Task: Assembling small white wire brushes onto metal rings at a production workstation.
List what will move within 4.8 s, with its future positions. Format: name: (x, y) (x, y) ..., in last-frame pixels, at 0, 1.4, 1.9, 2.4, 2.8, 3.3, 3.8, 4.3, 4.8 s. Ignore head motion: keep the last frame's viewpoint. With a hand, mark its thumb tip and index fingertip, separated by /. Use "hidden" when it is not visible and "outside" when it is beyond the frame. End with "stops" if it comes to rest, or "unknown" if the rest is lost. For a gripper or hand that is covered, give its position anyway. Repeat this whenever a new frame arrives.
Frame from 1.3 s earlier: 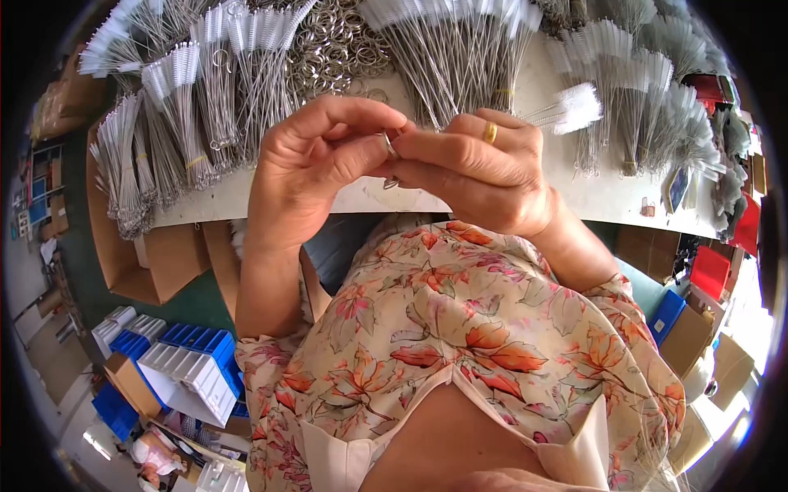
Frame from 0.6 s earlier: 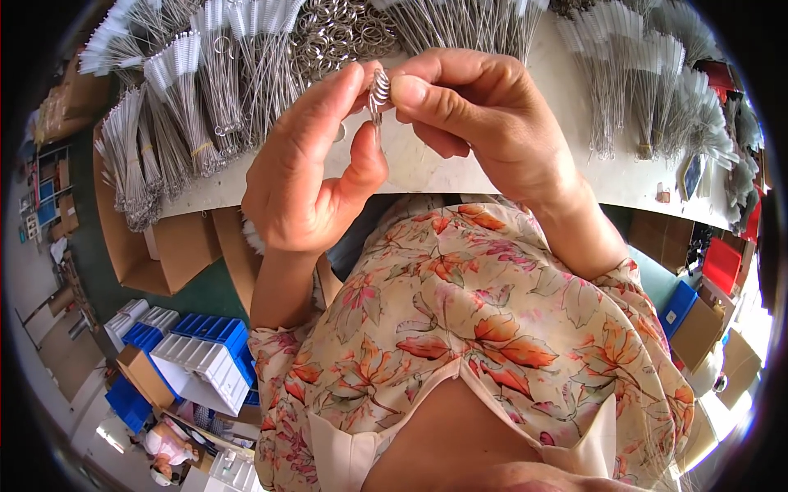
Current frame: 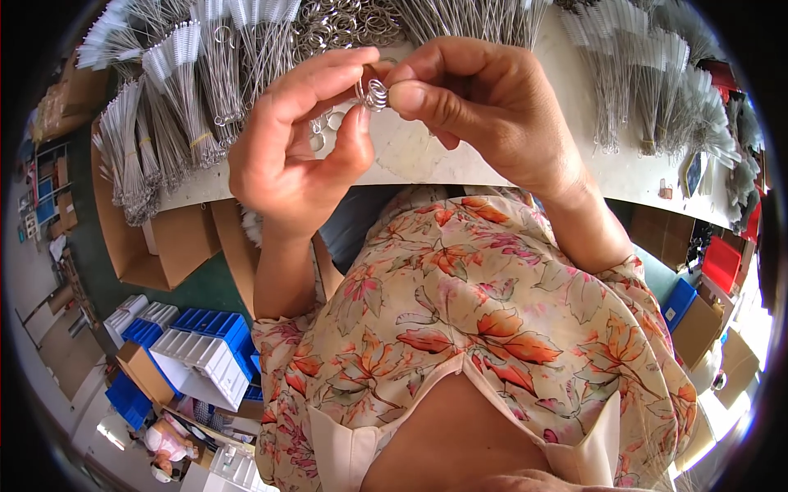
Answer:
metal ring: (364, 91) (383, 153) (383, 153) (383, 153) (383, 153) (383, 153) (383, 153) (383, 153) hidden
bunch of white wire brushes: (379, 98) (483, 132) stops
bunch of white wire brushes: hidden hidden (233, 57) (152, 100) (123, 114) (93, 132) (152, 55) outside (494, 163)
left hand: (361, 103)/(337, 59) (280, 39)/(269, 40) (200, 81)/(206, 73) (172, 116)/(164, 127) (151, 134)/(154, 138) (106, 138)/(108, 129) (157, 74)/(172, 67) outside (546, 87)/(544, 67)
right hand: (396, 97)/(390, 95) (415, 124)/(416, 112) outside (653, 18)/(640, 6) (635, 62)/(636, 59) (649, 42)/(645, 41) (700, 114)/(699, 126) unknown

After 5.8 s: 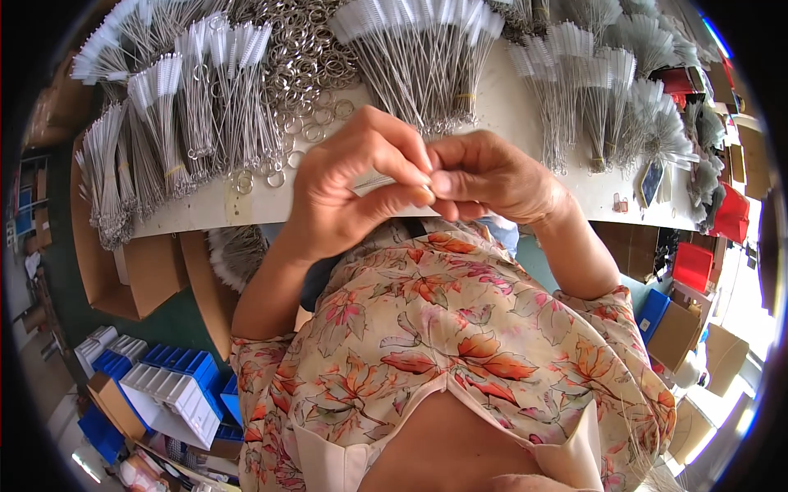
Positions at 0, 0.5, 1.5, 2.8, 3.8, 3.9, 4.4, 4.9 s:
metal ring: hidden (337, 181) (358, 148) (292, 148) hidden hidden hidden hidden
bunch of white wire brushes: (373, 183) (418, 167) (388, 165) (330, 190) hidden hidden hidden hidden
bunch of white wire brushes: (503, 188) (526, 188) (390, 131) (334, 160) hidden hidden hidden hidden
left hand: (429, 198)/(419, 181) (341, 185)/(331, 187) (346, 156)/(344, 104) (284, 137)/(300, 124) (260, 237)/(261, 237) (257, 249)/(254, 249) (165, 223)/(180, 195) (195, 8)/(190, 11)
right hand: (428, 179)/(428, 202) (454, 194)/(453, 188) (409, 130)/(392, 139) (331, 141)/(327, 137) (328, 201)/(328, 196) (324, 200)/(324, 196) (331, 178)/(329, 172) outside

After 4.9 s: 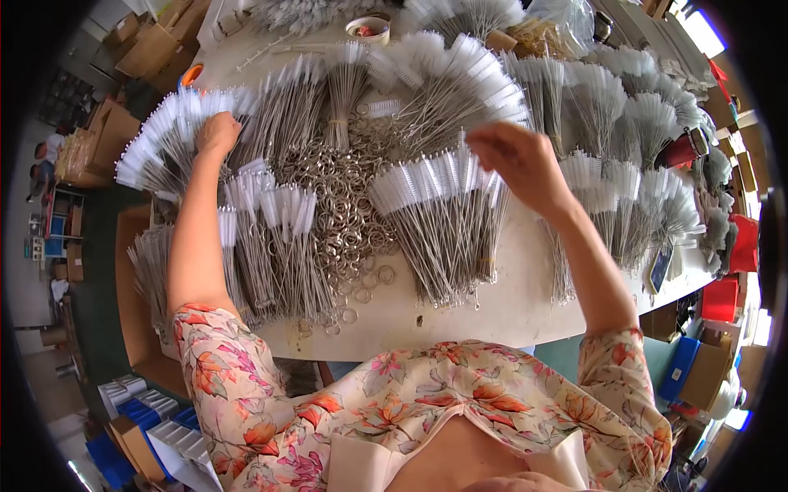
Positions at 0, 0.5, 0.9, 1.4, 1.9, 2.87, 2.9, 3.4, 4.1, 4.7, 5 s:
bunch of white wire brushes: hidden hidden (400, 54) hidden hidden hidden hidden (469, 215) (590, 278) (552, 314) (525, 311)
left hand: (237, 123)/(232, 125) (214, 88)/(214, 89) (312, 90)/(302, 101) (267, 88)/(267, 91) (230, 120)/(246, 111) (269, 294)/(289, 290) (273, 293)/(294, 290) (468, 259)/(467, 238) (468, 349)/(470, 336) (398, 285)/(391, 274) (383, 275)/(375, 272)
right hand: (480, 148)/(473, 139) (435, 92)/(437, 88) (422, 68)/(420, 69) outside (574, 98)/(576, 95) (540, 64)/(544, 70) (547, 56)/(550, 65) (472, 282)/(451, 246) (536, 304)/(536, 299) (504, 328)/(498, 326) (467, 326)/(464, 321)

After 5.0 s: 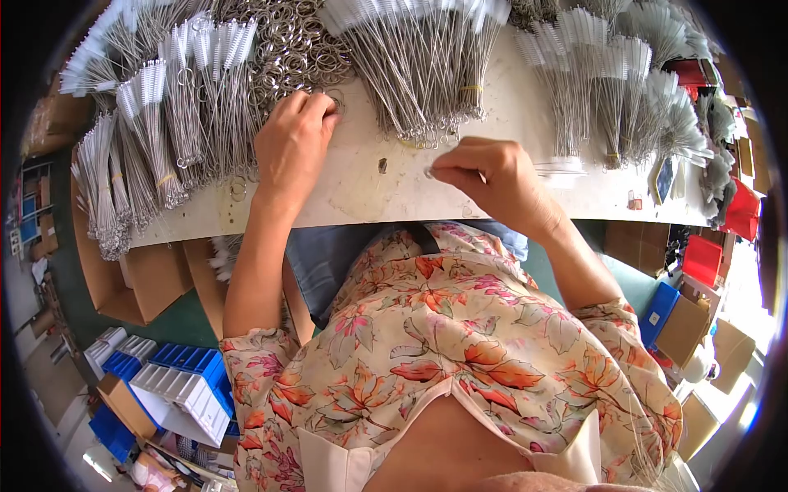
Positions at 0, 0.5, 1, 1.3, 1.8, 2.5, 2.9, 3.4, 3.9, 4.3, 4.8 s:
bunch of white wire brushes: (523, 169) (386, 150) (498, 142) (490, 131) (356, 144) (439, 165) stops
metal ring: (332, 106) (370, 125) (381, 155) (370, 164) (353, 140) (350, 208) stops
bunch of white wire brushes: hidden hidden hidden hidden hidden hidden hidden hidden hidden (90, 162) (113, 159)
left hand: (336, 114)/(326, 108) (337, 120)/(358, 114) (355, 154)/(366, 119) (369, 176)/(368, 135) (346, 162)/(342, 121) (218, 87)/(208, 99) (208, 75)/(198, 87) (131, 156)/(134, 163) (125, 162)/(126, 172) (103, 169)/(108, 161) (113, 171)/(132, 157)
right hand: (449, 173)/(445, 166) (398, 152)/(391, 143) (408, 186)/(393, 176) (395, 201)/(388, 190) (371, 153)/(364, 154) (392, 112)/(386, 97) (422, 19)/(428, 12) (608, 39)/(599, 33) (566, 69)/(566, 67) (560, 55)/(569, 61) (644, 85)/(652, 86)

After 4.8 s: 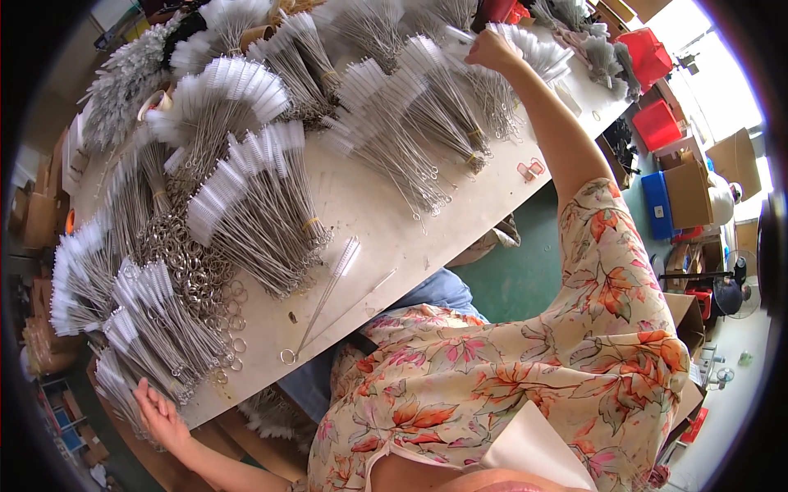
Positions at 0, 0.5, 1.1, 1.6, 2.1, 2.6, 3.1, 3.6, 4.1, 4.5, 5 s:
bunch of white wire brushes: (129, 384) (145, 368) (166, 309) (403, 150) (181, 265) (195, 269) (204, 268) (198, 294) (192, 299) (202, 283) (202, 285)
white paper napkin: hidden hidden hidden (572, 103) (572, 103) (567, 97) (615, 68) (544, 255) (551, 129) (546, 147) (552, 142)
golden-brown pastry: hidden hidden hidden hidden hidden hidden (596, 126) (609, 216) (589, 375) hidden hidden
left hand: (134, 392)/(141, 378) (148, 372)/(158, 362) (164, 317)/(180, 306) (428, 170)/(426, 162) (158, 255)/(170, 252) (180, 260)/(192, 258) (186, 257)/(199, 260) (196, 286)/(208, 289) (188, 289)/(199, 287) (192, 273)/(205, 271) (193, 277)/(205, 277)
right hand: (468, 57)/(475, 51) (478, 54)/(482, 48) (591, 33)/(581, 32) (494, 152)/(465, 125) (555, 100)/(575, 102) (560, 98)/(570, 103) (595, 120)/(602, 110) (658, 195)/(648, 207) (555, 161)/(555, 135) (555, 173)/(546, 154) (568, 159)/(560, 148)

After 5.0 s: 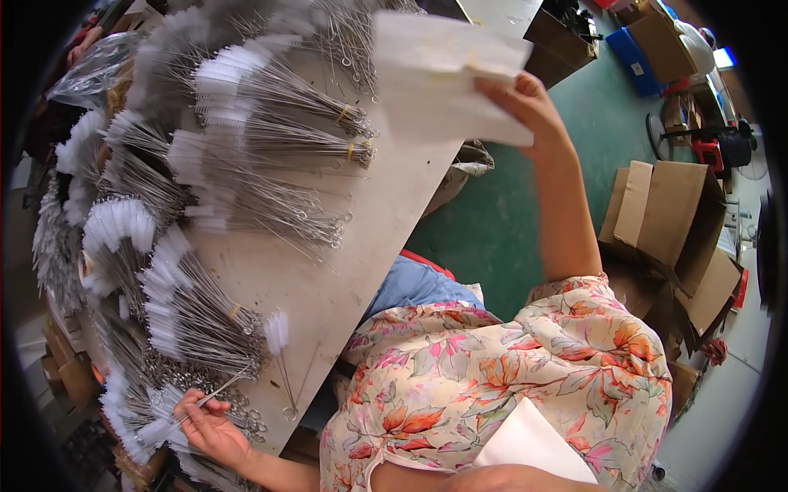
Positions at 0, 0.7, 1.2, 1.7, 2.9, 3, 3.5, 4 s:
bunch of white wire brushes: (282, 354) (282, 354) (282, 354) (282, 354) (272, 405) (262, 422) (251, 476) (242, 475)
metal ring: (289, 413) (289, 413) (289, 413) (289, 413) (265, 450) (261, 458) (236, 485) (220, 488)
bunch of white wire brushes: (195, 406) (202, 417) (276, 374) (371, 207) (293, 394) (283, 408) (238, 472) (221, 474)
white paper napkin: (449, 80) outside outside hidden hidden hidden hidden hidden
left hand: (185, 405)/(193, 398) (198, 413)/(204, 405) (273, 348)/(254, 358) (304, 370)/(287, 359) (268, 441)/(258, 440) (263, 452)/(253, 449) (243, 475)/(221, 475) (222, 479)/(202, 476)
right hand: (490, 86)/(476, 70) outside (230, 312)/(220, 323) (361, 262)/(362, 261) (289, 426)/(287, 425) (283, 433)/(280, 433) (234, 473)/(235, 468) (220, 477)/(216, 468)

